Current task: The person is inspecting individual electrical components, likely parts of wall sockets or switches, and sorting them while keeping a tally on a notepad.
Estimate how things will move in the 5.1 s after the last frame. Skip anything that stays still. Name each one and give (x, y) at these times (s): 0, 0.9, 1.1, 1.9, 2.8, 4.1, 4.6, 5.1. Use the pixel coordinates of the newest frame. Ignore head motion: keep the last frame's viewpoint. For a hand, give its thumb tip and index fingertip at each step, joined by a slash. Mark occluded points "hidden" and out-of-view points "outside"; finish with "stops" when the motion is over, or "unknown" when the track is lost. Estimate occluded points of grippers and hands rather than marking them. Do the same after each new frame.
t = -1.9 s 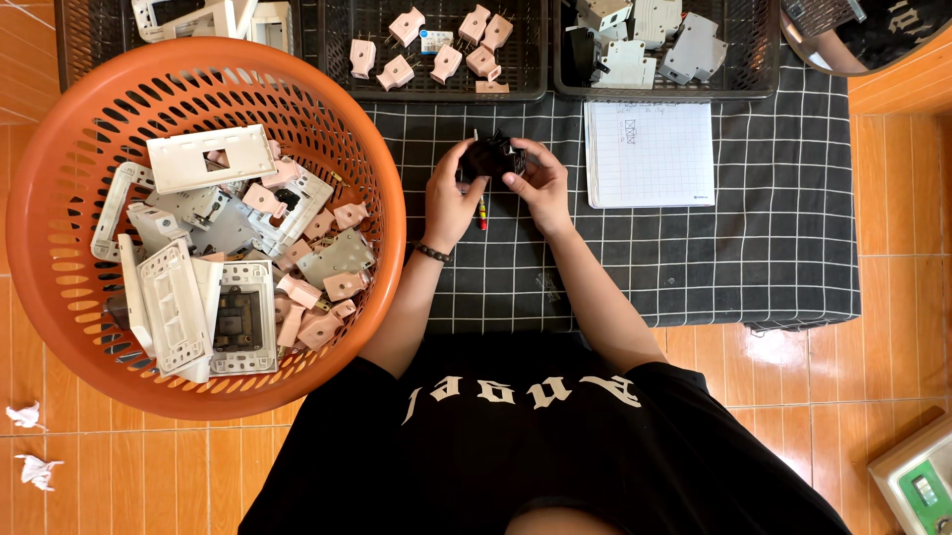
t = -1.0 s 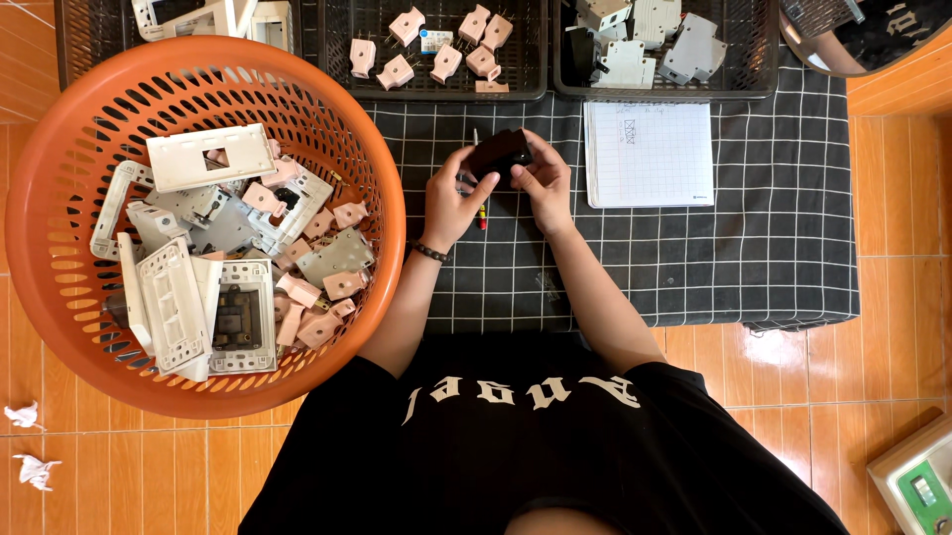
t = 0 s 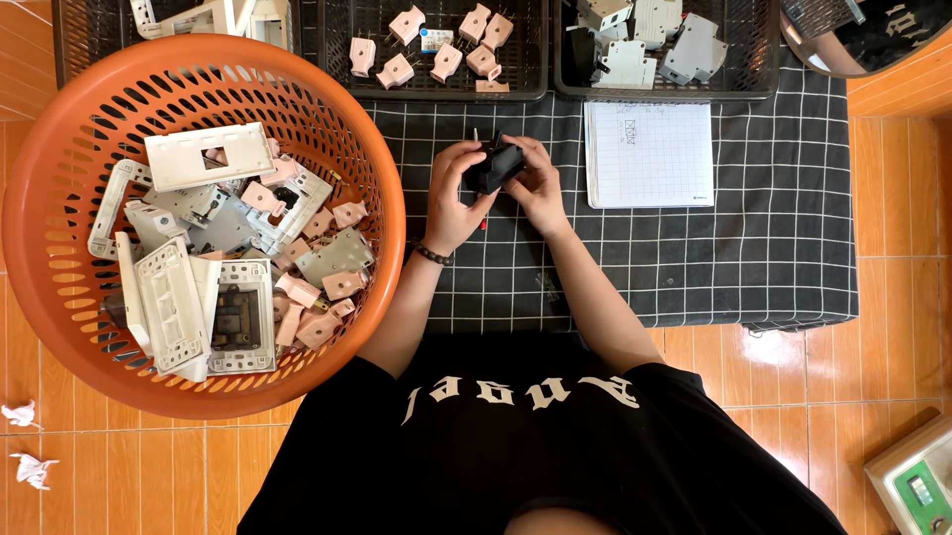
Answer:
black circuit breaker: (494, 166) (499, 167) (517, 159) (496, 167) stops
left hand: (496, 184)/(483, 156) (498, 184)/(476, 141) (494, 180)/(469, 136) (492, 185)/(479, 156) (478, 185)/(478, 146) stops
right hand: (501, 181)/(505, 140) (491, 187)/(504, 146) (500, 179)/(517, 139) (493, 185)/(500, 156) (491, 187)/(504, 145) (523, 173)/(509, 153) (531, 162)/(508, 157) (519, 172)/(508, 155)

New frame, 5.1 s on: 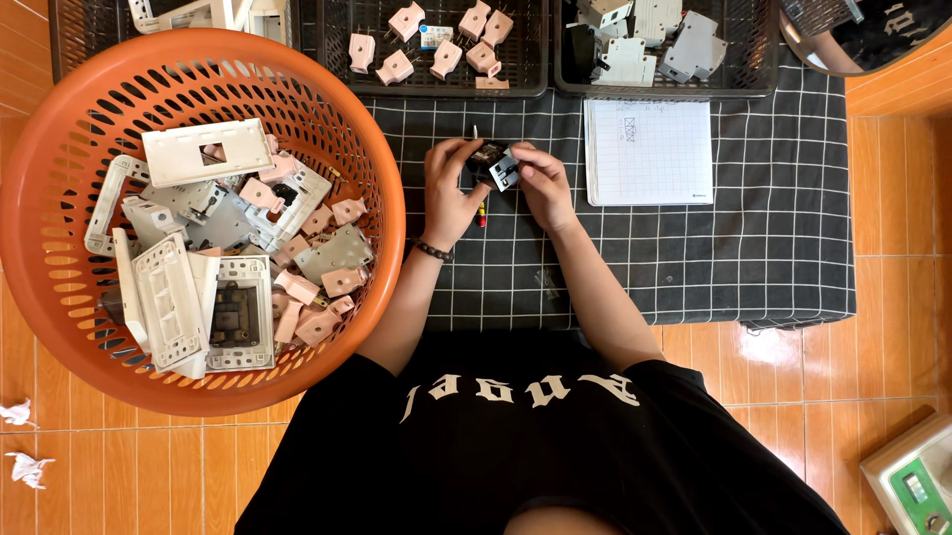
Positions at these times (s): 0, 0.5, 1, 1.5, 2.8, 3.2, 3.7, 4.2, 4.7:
left hand: (489, 180)/(479, 145) (502, 183)/(480, 155) (499, 180)/(482, 153) (487, 175)/(482, 142) (485, 168)/(460, 136) (493, 180)/(457, 141) (498, 183)/(470, 148) (505, 188)/(486, 150) (506, 187)/(480, 137)
right hand: (520, 169)/(509, 152) (521, 167)/(514, 150) (525, 165)/(515, 150) (508, 178)/(501, 161) (514, 163)/(509, 157) (500, 178)/(498, 148) (485, 192)/(499, 146) (483, 195)/(490, 157) (511, 168)/(514, 159)

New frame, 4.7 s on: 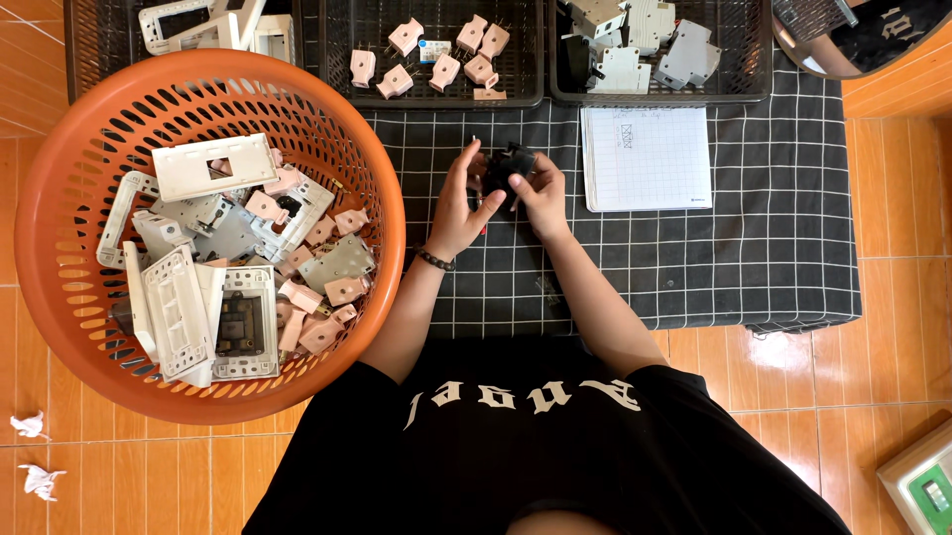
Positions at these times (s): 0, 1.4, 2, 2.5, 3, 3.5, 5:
black circuit breaker: (506, 172) (500, 161) (509, 159) (669, 66) (637, 77) stops
pen with red end: (479, 186) (479, 186) (479, 186) (479, 186) (479, 186) (528, 200) (684, 160)
left hand: (504, 194)/(477, 145) (479, 182)/(478, 155) (481, 184)/(469, 144) (480, 181)/(476, 151) (487, 194)/(483, 164) (510, 202)/(508, 167) (533, 214)/(523, 171)
right hand: (509, 175)/(512, 166) (509, 171)/(506, 152) (520, 171)/(527, 141) (650, 85)/(682, 70) (549, 174)/(568, 140) (514, 200)/(520, 181) (646, 152)/(643, 149)

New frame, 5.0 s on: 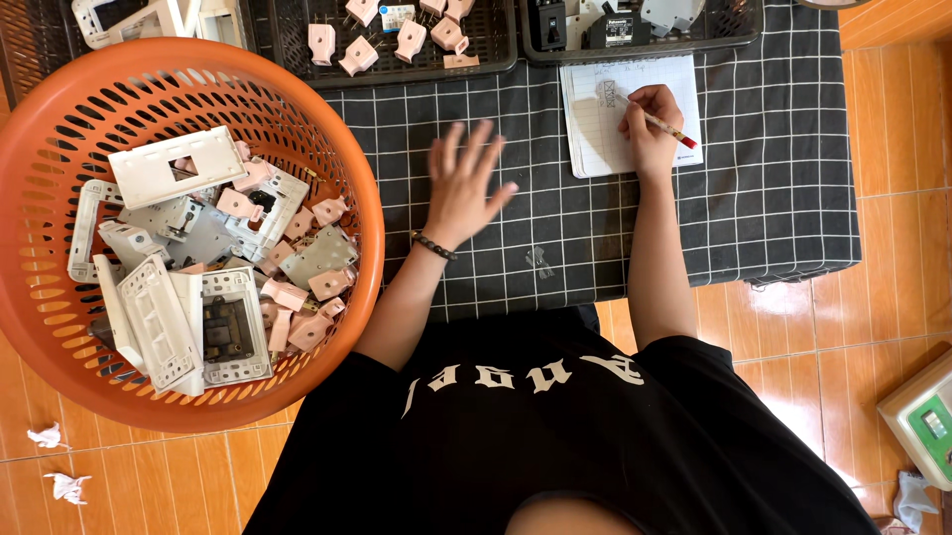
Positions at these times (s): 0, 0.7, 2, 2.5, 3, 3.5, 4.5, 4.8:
left hand: (516, 187)/(502, 141) (479, 161)/(478, 145) (482, 169)/(487, 163) (482, 169)/(487, 163) (482, 169)/(487, 162) stops

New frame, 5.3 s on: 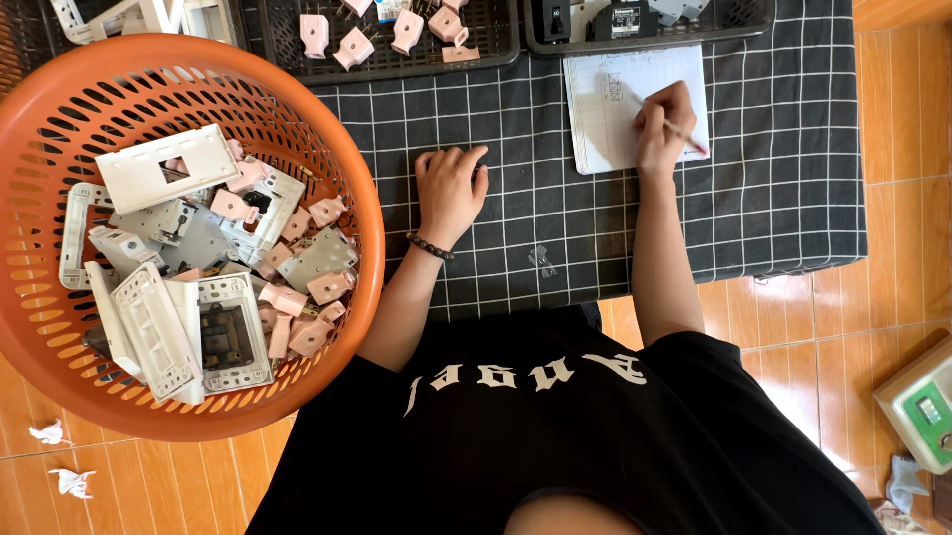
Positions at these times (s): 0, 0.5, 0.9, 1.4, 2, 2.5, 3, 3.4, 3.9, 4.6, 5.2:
pen with red end: (675, 131) (534, 126) stops
pink two-pin plug: hidden hidden hidden hidden hidden (321, 235) (494, 157) (482, 145) stops
grey circuit breaker: (318, 259) (318, 259) (318, 259) (327, 228) (275, 200) stops
left hand: (482, 168)/(485, 154) (480, 170)/(483, 158) (487, 173)/(490, 156) (488, 168)/(488, 152) (490, 162)/(492, 149) (487, 170)/(489, 160) (490, 177)/(482, 144) (470, 163)/(463, 136) (470, 164)/(467, 138) (471, 162)/(463, 150) (464, 163)/(461, 132)
right hand: (646, 110)/(641, 113) (544, 134)/(539, 108) (316, 270)/(295, 231) (312, 238)/(290, 216) (320, 246)/(319, 246) (336, 242)/(310, 244) (498, 148)/(491, 136) (510, 144)/(499, 122) (502, 147)/(497, 123) (503, 146)/(494, 143) (494, 161)/(492, 137)

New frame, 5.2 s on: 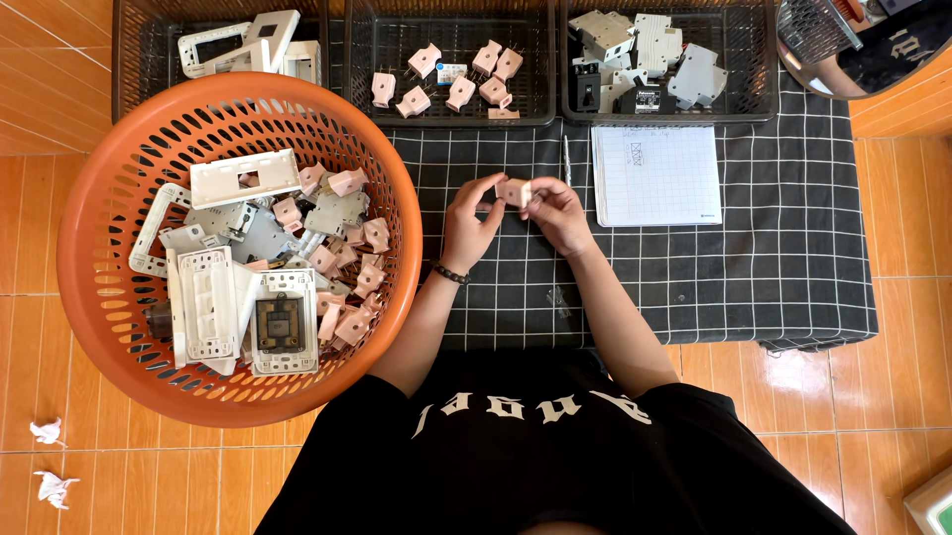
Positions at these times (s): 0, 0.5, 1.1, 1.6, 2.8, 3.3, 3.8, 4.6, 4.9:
left hand: (500, 201)/(500, 175) (495, 196)/(496, 172) (498, 200)/(497, 188) (495, 204)/(496, 195) (503, 203)/(501, 189) (519, 209)/(518, 198) (520, 215)/(506, 192) (508, 206)/(503, 178) (506, 201)/(500, 183)
right hand: (526, 205)/(525, 184) (526, 196)/(519, 182) (544, 180)/(524, 174) (522, 200)/(519, 179) (513, 205)/(510, 194) (522, 196)/(513, 197) (522, 196)/(516, 186) (537, 184)/(525, 192) (534, 187)/(528, 212)

